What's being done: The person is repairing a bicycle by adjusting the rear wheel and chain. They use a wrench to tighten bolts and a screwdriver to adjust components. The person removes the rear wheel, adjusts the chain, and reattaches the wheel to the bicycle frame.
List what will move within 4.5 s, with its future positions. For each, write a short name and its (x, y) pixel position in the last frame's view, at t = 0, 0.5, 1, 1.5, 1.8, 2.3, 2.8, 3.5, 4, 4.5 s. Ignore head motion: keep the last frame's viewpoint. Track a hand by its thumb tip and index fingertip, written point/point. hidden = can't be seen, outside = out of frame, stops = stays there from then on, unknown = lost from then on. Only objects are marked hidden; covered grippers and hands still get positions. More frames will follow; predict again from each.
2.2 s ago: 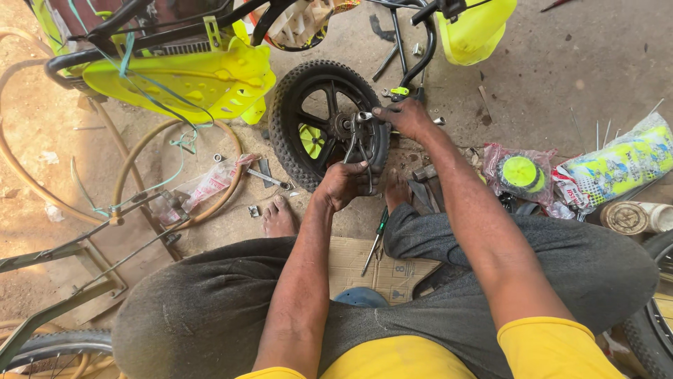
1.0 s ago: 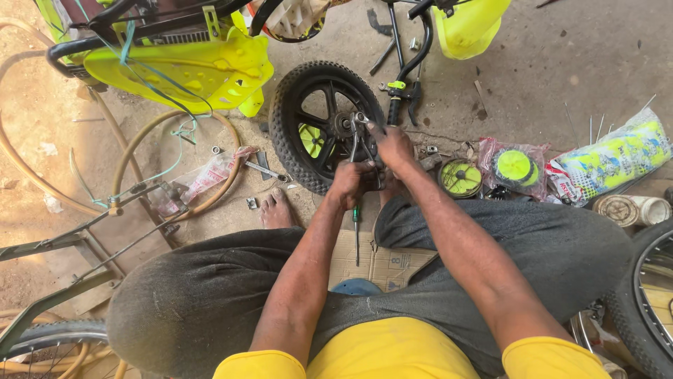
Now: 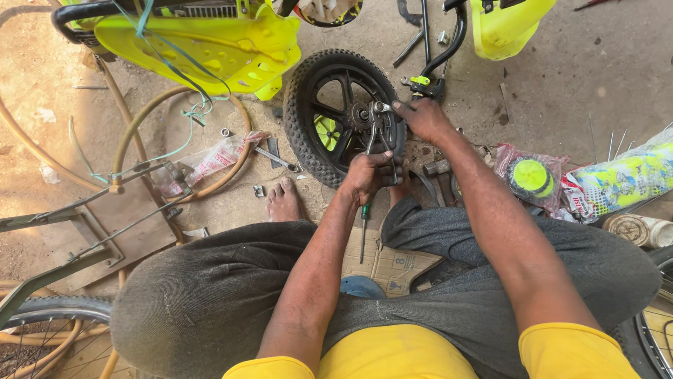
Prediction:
small black bicycle wheel with knobby tire: (344, 119) (343, 117) (349, 113) (344, 112) (343, 110) (345, 110) (336, 103) (334, 132) (395, 110) (382, 110)
silver socket wrench: (394, 107) (401, 114) (406, 120) (399, 119) (397, 119) (424, 113) (395, 122) (424, 144) (414, 151) (416, 152)
dark-handled pliers: (376, 139) (379, 140) (387, 140) (383, 136) (381, 134) (369, 122) (380, 160) (392, 165) stops
left hand: (388, 153)/(396, 154) (394, 159)/(400, 157) (400, 155)/(404, 155) (391, 155)/(399, 154) (389, 156)/(399, 152) (377, 141)/(375, 149) (395, 182)/(386, 178) (325, 138)/(295, 134) (411, 143)/(369, 106) (411, 119)/(364, 87)
right hand: (394, 106)/(404, 112) (419, 125)/(423, 128) (416, 129)/(418, 135) (408, 131)/(412, 142) (404, 132)/(407, 150) (427, 117)/(417, 140) (381, 144)/(393, 144) (414, 160)/(411, 159) (419, 173)/(421, 153) (417, 176)/(414, 169)

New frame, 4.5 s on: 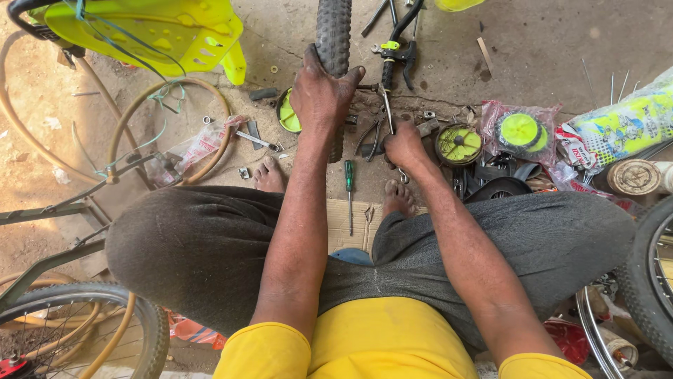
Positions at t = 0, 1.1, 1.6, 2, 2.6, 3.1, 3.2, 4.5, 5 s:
small black bicycle wheel with knobby tire: (332, 68) (345, 60) (341, 63) (344, 62) (332, 63) (328, 65) (324, 69) (359, 86) (363, 75)
silver socket wrench: (389, 116) (394, 114) (395, 109) (396, 108) (384, 105) (377, 108) (377, 109) (388, 124) (393, 143)
left hand: (362, 73)/(312, 47) (368, 65)/(325, 41) (362, 64)/(323, 44) (366, 62)/(322, 37) (346, 62)/(307, 37) (329, 66)/(289, 29) (324, 74)/(277, 32) (353, 130)/(313, 79) (358, 115)/(330, 70)
right hand: (392, 140)/(390, 133) (399, 138)/(402, 116) (400, 139)/(399, 125) (400, 138)/(400, 124) (388, 139)/(394, 110) (369, 133)/(368, 132) (367, 128)/(368, 128) (421, 116)/(425, 118) (373, 167)/(377, 164)

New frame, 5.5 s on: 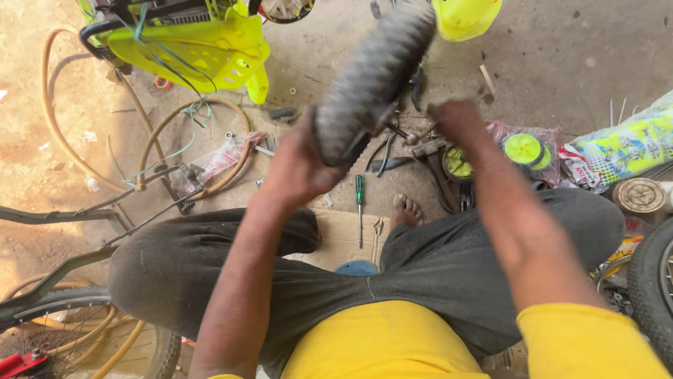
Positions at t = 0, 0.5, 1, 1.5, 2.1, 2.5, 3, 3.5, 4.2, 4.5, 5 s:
small black bicycle wheel with knobby tire: (373, 84) (367, 91) (355, 123) (355, 107) (378, 98) (416, 95) (407, 165) (326, 65) (291, 51) (315, 70) (261, 64)
silver socket wrench: (423, 133) (372, 169) (340, 169) (320, 138) (332, 139) (326, 101) (283, 111) (254, 58) hidden hidden hidden
left hand: (347, 157)/(328, 100) (350, 139)/(333, 104) (351, 137)/(375, 107) (308, 110)/(298, 107) (323, 112)/(317, 120) (336, 127)/(323, 96) (292, 95)/(280, 79) (262, 58)/(267, 58) (271, 68)/(270, 32) (273, 60)/(285, 49) (220, 77)/(224, 49)
right hand: (441, 115)/(433, 108) (358, 213)/(357, 207) (395, 157)/(399, 98) (367, 133)/(387, 99) (400, 123)/(422, 101) (464, 100)/(470, 69) (496, 126)/(439, 59) (345, 105)/outside (204, 157)/(297, 16) (250, 192)/(364, 64) (149, 331)/(232, 155)

